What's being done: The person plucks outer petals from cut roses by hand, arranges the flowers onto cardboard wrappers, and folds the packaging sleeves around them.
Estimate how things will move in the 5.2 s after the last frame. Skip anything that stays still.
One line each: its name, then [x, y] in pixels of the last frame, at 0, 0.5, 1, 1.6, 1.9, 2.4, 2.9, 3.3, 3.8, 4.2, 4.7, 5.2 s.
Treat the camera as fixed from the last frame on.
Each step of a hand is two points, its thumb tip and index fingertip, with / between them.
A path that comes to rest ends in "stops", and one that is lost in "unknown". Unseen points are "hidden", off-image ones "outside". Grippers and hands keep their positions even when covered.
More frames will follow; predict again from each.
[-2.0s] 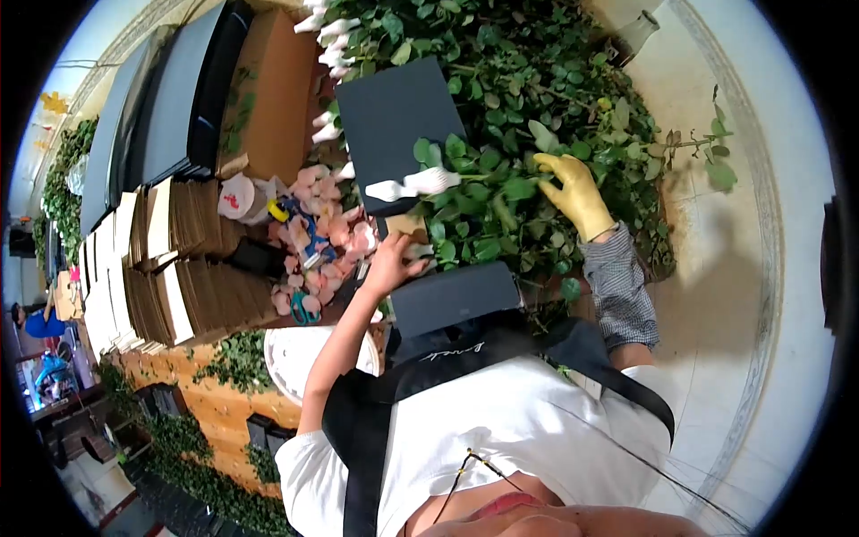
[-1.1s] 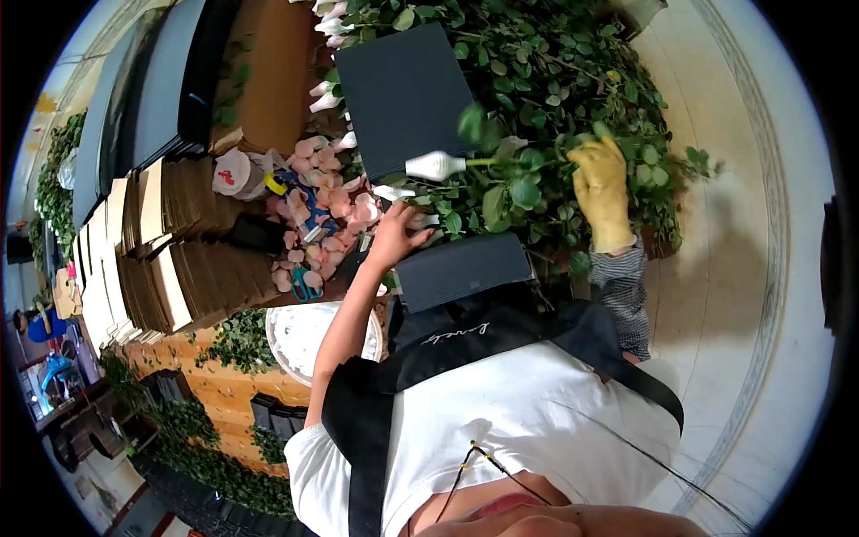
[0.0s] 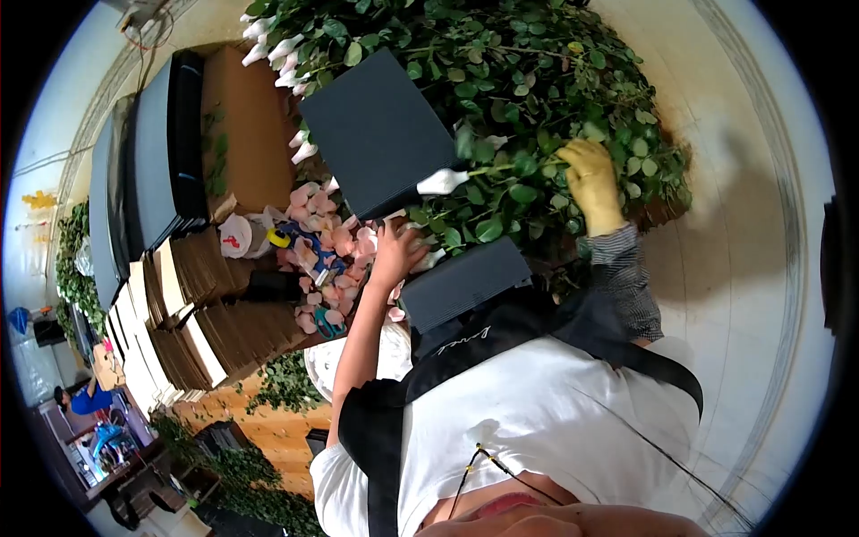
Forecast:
long-stemmed pink rose: [517, 166] [467, 204] [466, 208] [466, 208] [466, 208] [466, 208] hidden hidden hidden hidden hidden hidden
long-stemmed pink rose: hidden hidden hidden [574, 105] [611, 92] [498, 142] [457, 205] [445, 191] stops
white mesh bud sleeve: [442, 181] [398, 213] hidden hidden hidden [402, 211] stops
white mesh bud sleeve: hidden hidden hidden hidden [540, 100] [383, 158] [394, 214] [401, 216] stops
left hand: [425, 245]/[419, 232] [425, 248]/[407, 228] [421, 246]/[404, 225] [417, 247]/[402, 224] [423, 248]/[403, 228] [424, 247]/[404, 225] [423, 246]/[403, 225] [428, 253]/[413, 233] [395, 256]/[379, 241] [427, 269]/[414, 261] [403, 263]/[409, 262] [399, 256]/[385, 266]
right hand: [571, 166]/[564, 149] [509, 194]/[506, 189] [507, 197]/[497, 190] [604, 112]/[598, 98] [669, 97]/[667, 84] [618, 151]/[615, 125] [549, 183]/[542, 167] [551, 187]/[546, 170] [416, 262]/[381, 255] [445, 254]/[447, 241] stops

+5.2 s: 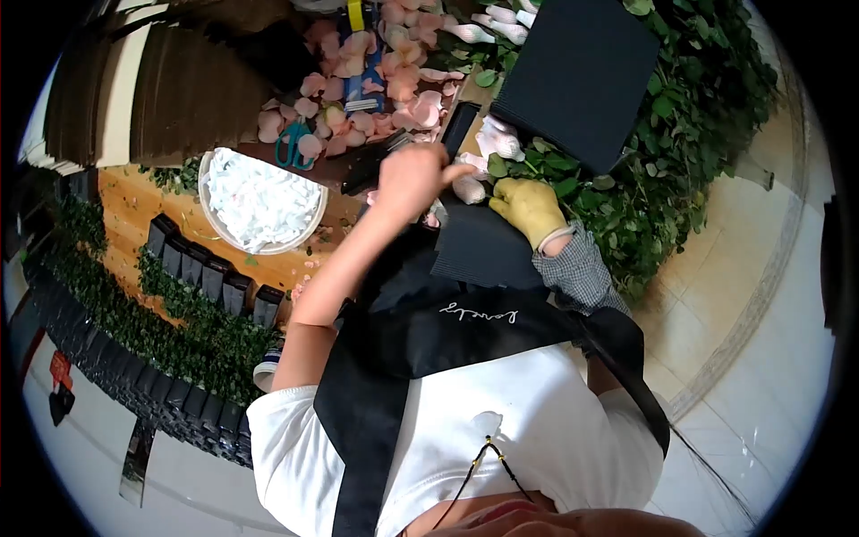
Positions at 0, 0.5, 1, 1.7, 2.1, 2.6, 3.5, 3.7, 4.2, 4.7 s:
white mesh bud sleeve: hidden [478, 167] [478, 167] [482, 173] [481, 165] [450, 158] hidden hidden hidden hidden
white mesh bud sleeve: hidden [491, 149] [491, 149] [491, 149] [491, 149] [491, 149] [491, 156] [447, 148] hidden hidden
white mesh bud sleeve: [498, 130] [498, 130] [498, 130] [498, 130] [498, 130] [498, 130] [498, 130] [498, 130] [495, 135] [435, 167]
left hand: [468, 172]/[435, 160] [429, 164]/[422, 157] [432, 182]/[431, 175] [475, 152]/[468, 157] [482, 169]/[459, 159] [429, 146]/[416, 161] [462, 141]/[463, 152] [420, 128]/[415, 140] [492, 134]/[474, 134] [416, 149]/[409, 154]
right hand: [492, 202]/[501, 194] [500, 185]/[512, 180] [497, 189]/[510, 183] [501, 187]/[508, 173] [497, 191]/[506, 179] [499, 195]/[507, 181] [513, 171]/[519, 174] [518, 178]/[529, 181] [521, 159]/[529, 159] [528, 159]/[532, 155]

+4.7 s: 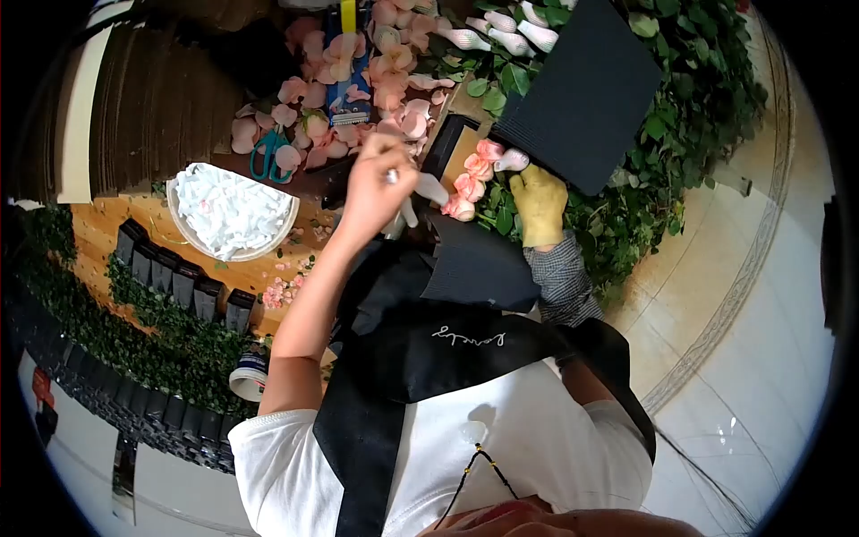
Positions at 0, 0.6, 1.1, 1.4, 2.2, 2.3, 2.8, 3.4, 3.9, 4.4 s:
long-stemmed pink rose: hidden [521, 191] [521, 191] [521, 191] [521, 191] [521, 191] [520, 195] [527, 213] [525, 211] [519, 208]
white mesh bud sleeve: [511, 160] [350, 193] hidden hidden hidden hidden hidden hidden hidden hidden
left hand: [408, 167]/[400, 171] [334, 194]/[326, 201] [398, 196]/[393, 195] [432, 168]/[436, 165] [440, 203]/[452, 189] [438, 197]/[446, 187] [456, 167]/[456, 156] [476, 201]/[477, 181] [496, 187]/[489, 181] [445, 164]/[441, 155]
right hand: [516, 172]/[520, 168] [516, 172]/[522, 174] [517, 200]/[514, 181] [493, 217]/[501, 213] [480, 213]/[490, 204] [480, 217]/[489, 205] [490, 186]/[500, 180] [496, 201]/[500, 187] [502, 199]/[509, 197] [497, 197]/[501, 189]

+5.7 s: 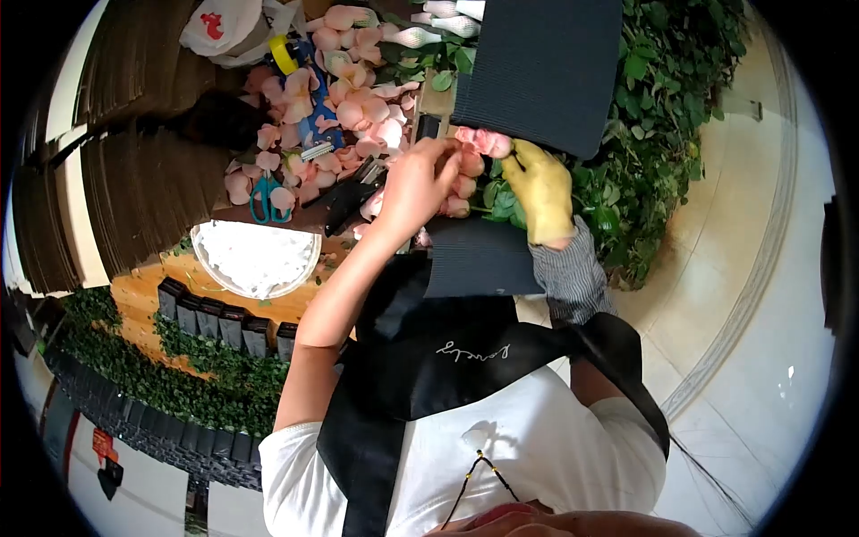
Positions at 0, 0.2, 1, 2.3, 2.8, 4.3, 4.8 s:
long-stemmed pink rose: [544, 168] [552, 181] [583, 200] [561, 344] hidden hidden hidden
left hand: [457, 154]/[456, 145] [485, 181]/[482, 162] [506, 210]/[501, 177] [475, 193]/[476, 185] [475, 196]/[477, 189] [426, 176]/[429, 172] [449, 175]/[449, 166]
right hand: [503, 151]/[511, 146] [526, 173]/[526, 163] [569, 196]/[572, 173] [576, 361]/[578, 369] [580, 288]/[585, 283] [485, 168]/[489, 147] [480, 169]/[487, 153]

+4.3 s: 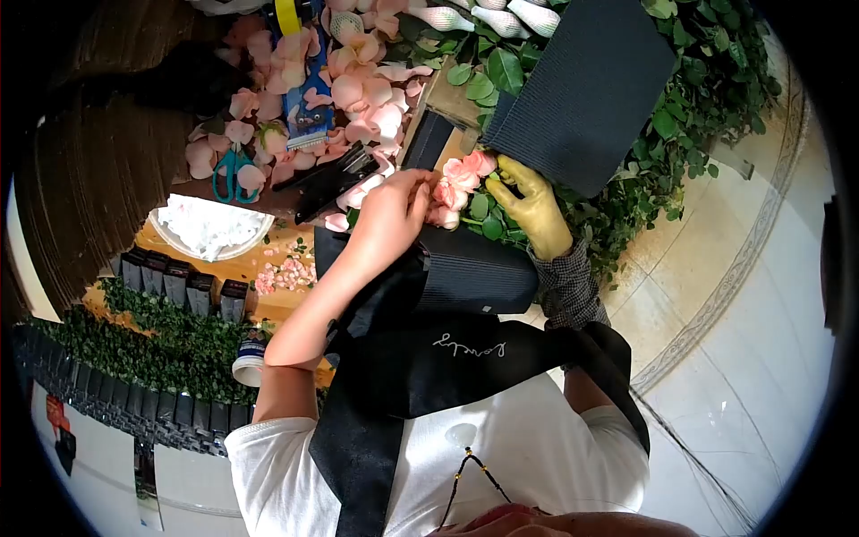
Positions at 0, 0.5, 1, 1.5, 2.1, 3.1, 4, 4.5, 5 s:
long-stemmed pink rose: hidden hidden [660, 233] [658, 227] [627, 319] [550, 282] [620, 350] stops
left hand: [426, 185]/[427, 178] [453, 191]/[454, 180] [474, 197]/[485, 184] [480, 195]/[489, 183] [587, 325]/[624, 280] [510, 349]/[511, 260] [580, 304]/[605, 254] [602, 326]/[614, 312] [568, 281]/[581, 281]
right hand: [487, 185]/[493, 159] [478, 180]/[489, 165] [609, 224]/[617, 199] [672, 257]/[678, 251] [631, 310]/[644, 302] [598, 271]/[602, 258] [614, 329]/[657, 309] [586, 290]/[602, 272] [592, 312]/[601, 286]

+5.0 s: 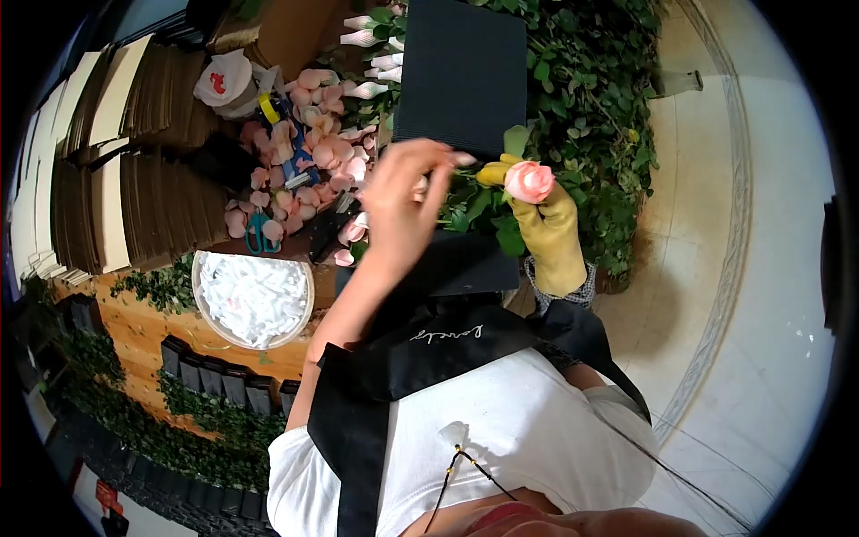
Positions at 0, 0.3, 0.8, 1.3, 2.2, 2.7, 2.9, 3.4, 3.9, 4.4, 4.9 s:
long-stemmed pink rose: [534, 195] [518, 197] [514, 176] [514, 185] [482, 190] [480, 182] stops
left hand: [446, 166]/[445, 156] [429, 190]/[423, 180] [468, 183]/[462, 156] [413, 180]/[391, 165] [415, 184]/[389, 175] [394, 182]/[388, 180] [414, 180]/[392, 156] [418, 182]/[393, 162] [415, 180]/[390, 160] [429, 195]/[419, 198] [445, 212]/[426, 204]
right hand: [502, 193]/[499, 173] [500, 192]/[501, 171] [526, 190]/[543, 154] [544, 193]/[536, 176] [442, 193]/[437, 175] [436, 194]/[438, 171] [431, 189]/[434, 177] [444, 180]/[442, 157] [431, 180]/[431, 166] [429, 180]/[429, 165] [562, 110]/[557, 88]

